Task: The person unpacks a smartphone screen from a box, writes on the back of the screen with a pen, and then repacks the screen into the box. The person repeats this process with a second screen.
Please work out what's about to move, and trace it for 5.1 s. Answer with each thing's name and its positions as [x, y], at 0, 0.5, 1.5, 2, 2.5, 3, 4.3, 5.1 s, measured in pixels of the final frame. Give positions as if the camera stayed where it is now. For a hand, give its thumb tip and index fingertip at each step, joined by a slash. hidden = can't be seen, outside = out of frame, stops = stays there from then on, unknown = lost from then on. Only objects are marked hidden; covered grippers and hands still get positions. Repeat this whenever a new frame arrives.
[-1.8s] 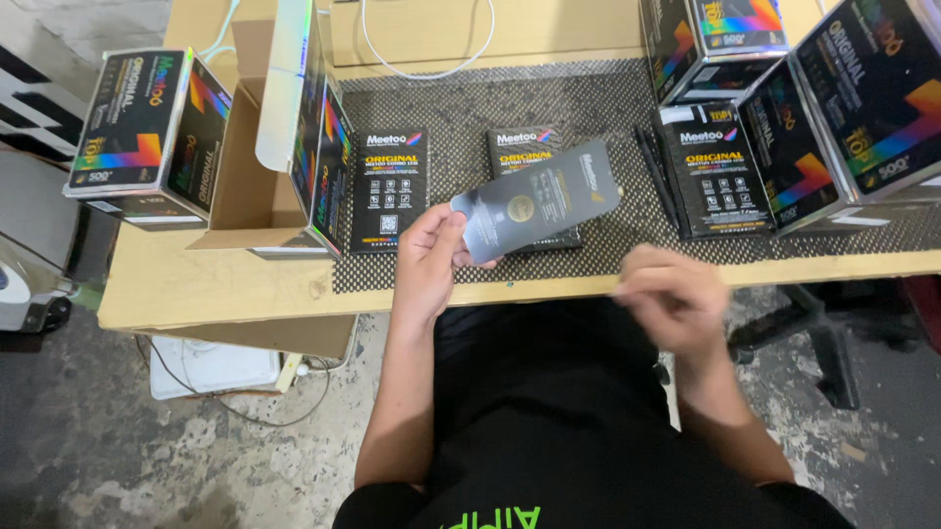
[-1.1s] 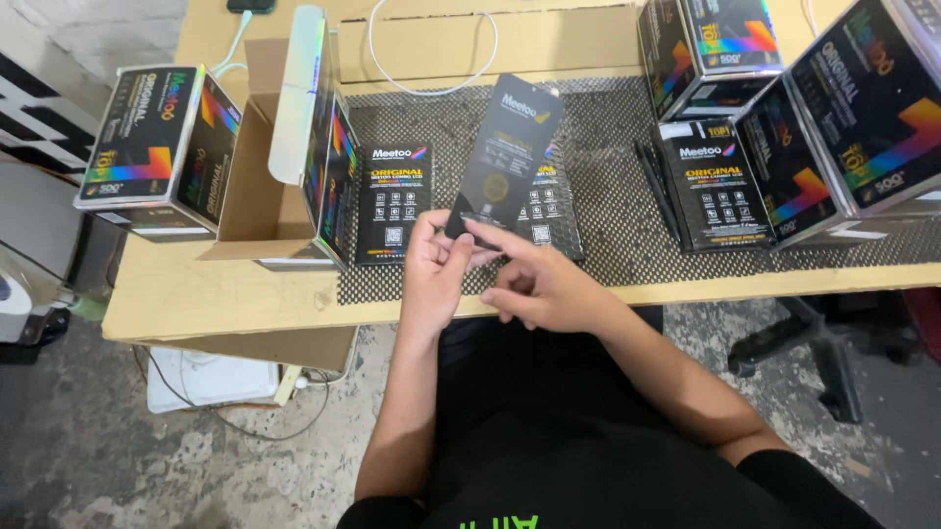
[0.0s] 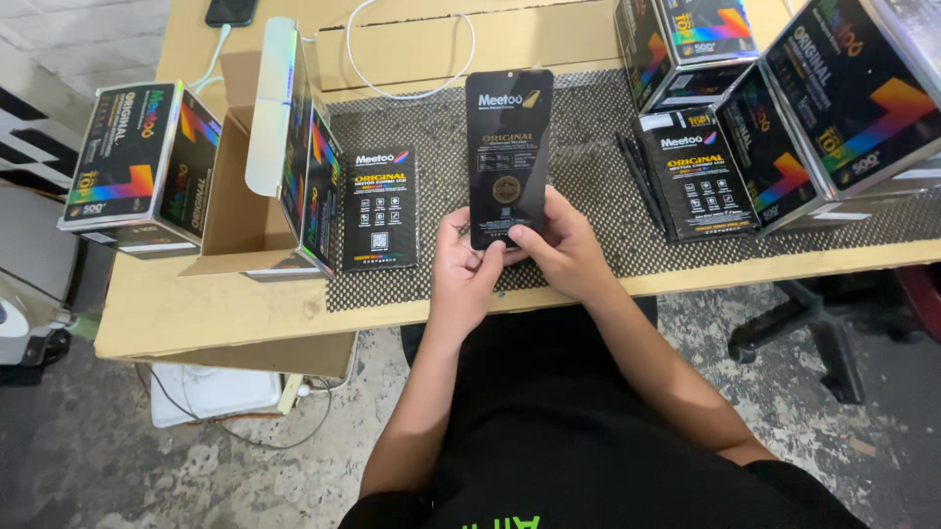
smartphone screen with flex cable: [509, 159] [512, 166] [514, 170] [521, 170] [503, 162] [459, 178] [461, 187] [450, 185]
left hand: [501, 241]/[482, 212] [507, 253]/[491, 220] [510, 254]/[500, 222] [509, 252]/[500, 219] [520, 256]/[502, 192] [454, 235]/[451, 189] [444, 234]/[452, 189] [442, 232]/[449, 187]
right hand: [521, 222]/[514, 188] [523, 226]/[515, 208] [534, 226]/[519, 203] [533, 231]/[523, 209] [512, 250]/[510, 195] [484, 277]/[484, 223] [479, 309]/[481, 266] [504, 285]/[490, 255]

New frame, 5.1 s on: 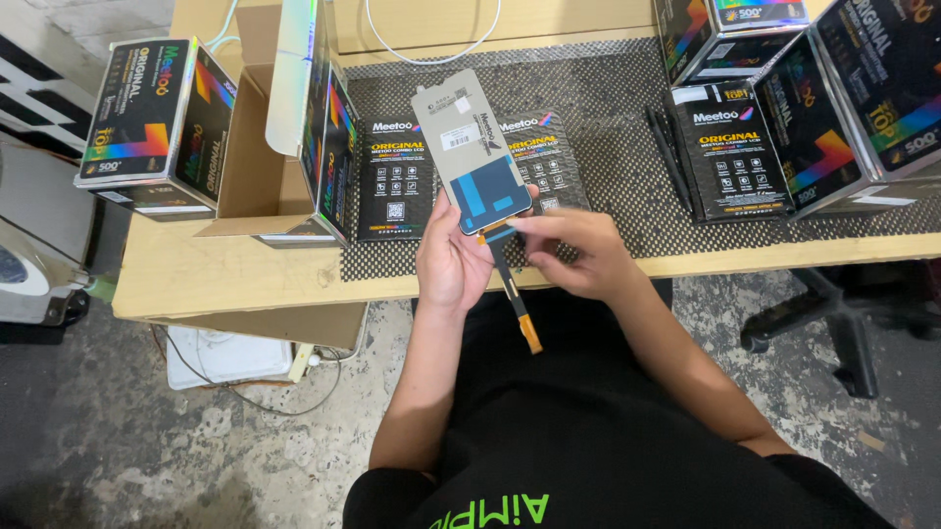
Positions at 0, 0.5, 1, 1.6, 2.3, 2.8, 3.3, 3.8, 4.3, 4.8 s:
smartphone screen with flex cable: [472, 153] [480, 148] [518, 158] [524, 159] [543, 162] [537, 164] [491, 155] [549, 174] [533, 174] [540, 194]
left hand: [461, 203]/[470, 155] [486, 207]/[488, 163] [497, 214]/[504, 171] [505, 215]/[517, 168] [511, 225]/[533, 181] [522, 234]/[531, 182] [499, 215]/[486, 167] [556, 235]/[534, 183] [533, 222]/[519, 194] [520, 230]/[523, 223]
right hand: [523, 259]/[511, 228] [549, 257]/[524, 245] [562, 259]/[558, 233] [537, 253]/[542, 224] [537, 242]/[541, 201] [560, 232]/[585, 167] [577, 196]/[574, 173] [598, 229]/[585, 201] [575, 232]/[570, 210] [579, 230]/[580, 215]

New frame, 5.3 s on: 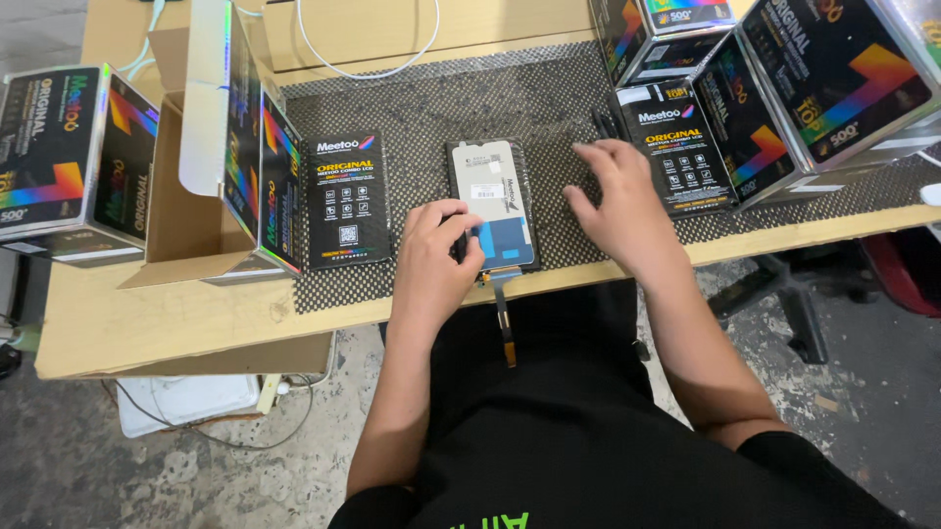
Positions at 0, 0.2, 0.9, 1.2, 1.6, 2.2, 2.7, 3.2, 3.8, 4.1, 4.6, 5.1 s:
black pen: [601, 129] [580, 169] [578, 190] [607, 155] [573, 142] [571, 163] stops
left hand: [472, 240]/[479, 225] [469, 241]/[480, 223] [488, 247]/[482, 224] [486, 245]/[483, 227] [490, 246]/[488, 233] [503, 251]/[492, 229] [500, 248]/[500, 220] stops
right hand: [569, 193]/[576, 149] [565, 180]/[562, 147] [580, 190]/[561, 116] [597, 155]/[597, 97] [562, 137]/[566, 116] [511, 181]/[514, 168] [498, 186]/[502, 172] [506, 186]/[512, 176] [502, 190]/[511, 180] [501, 188]/[509, 178] [503, 187]/[511, 178] [506, 187]/[516, 177]

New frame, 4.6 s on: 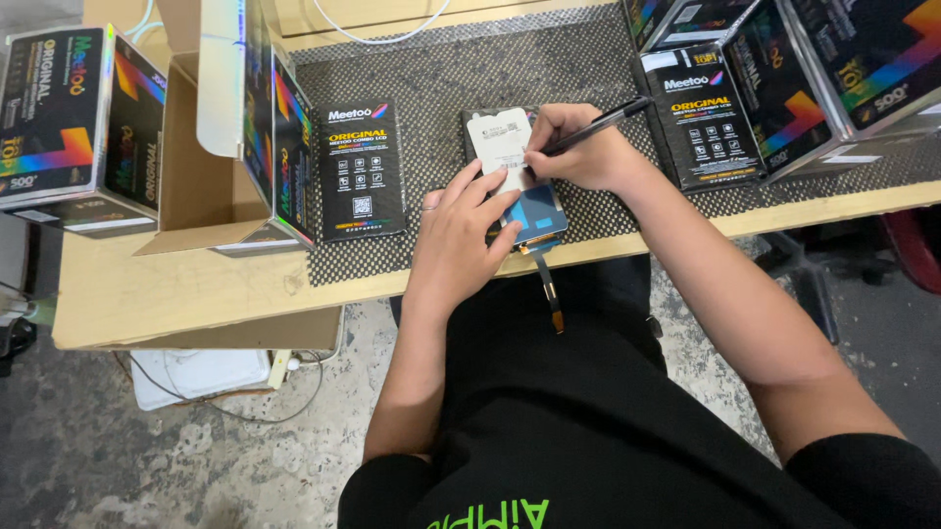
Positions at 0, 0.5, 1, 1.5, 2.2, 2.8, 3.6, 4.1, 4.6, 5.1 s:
smartphone screen with flex cable: [516, 175] [516, 175] [517, 175] [521, 176] [517, 179] [512, 175] [497, 152] [563, 131] [660, 94] [698, 80]
black pen: [588, 131] [589, 130] [614, 96] [607, 130] [594, 119] [622, 118] stops
black Meetoo screen sleeve: [510, 176] [510, 176] [510, 176] [510, 176] [510, 176] [510, 176] [510, 176] [510, 176] [500, 180] [482, 195]
left hand: [518, 227]/[518, 199] [518, 227]/[518, 198] [516, 223]/[516, 197] [506, 259]/[522, 197] [537, 246]/[513, 195] [512, 227]/[488, 157] [485, 201]/[471, 165] [557, 204]/[562, 157] [542, 219]/[513, 151] [543, 219]/[491, 147]
right hand: [520, 161]/[529, 151] [523, 161]/[534, 151] [552, 107]/[574, 141] [602, 135]/[578, 70] [592, 161]/[587, 118] [596, 175]/[607, 138] [508, 219]/[512, 177] [582, 176]/[572, 162] [636, 152]/[648, 134] [664, 139]/[683, 121]

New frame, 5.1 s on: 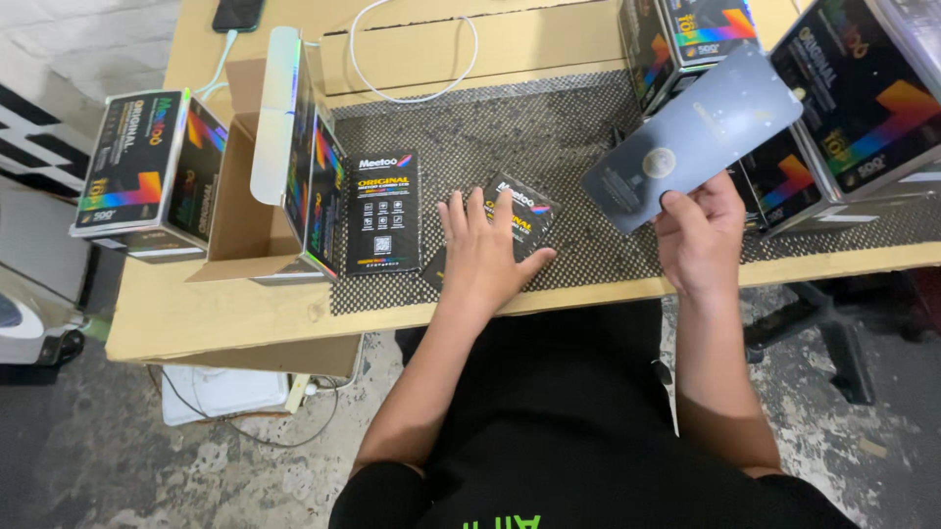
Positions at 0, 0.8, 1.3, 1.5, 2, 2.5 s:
black Meetoo screen sleeve: [493, 235] [552, 258] [577, 235] [588, 225] [725, 177] [724, 166]
left hand: [549, 259]/[504, 192] [581, 298]/[567, 179] [601, 273]/[558, 163] [635, 271]/[554, 153] [718, 278]/[728, 199] [719, 237]/[729, 200]
right hand: [663, 191]/[680, 175] [656, 193]/[666, 154] [607, 252]/[622, 183] [578, 338]/[605, 218] [747, 233]/[757, 187] [748, 236]/[766, 205]

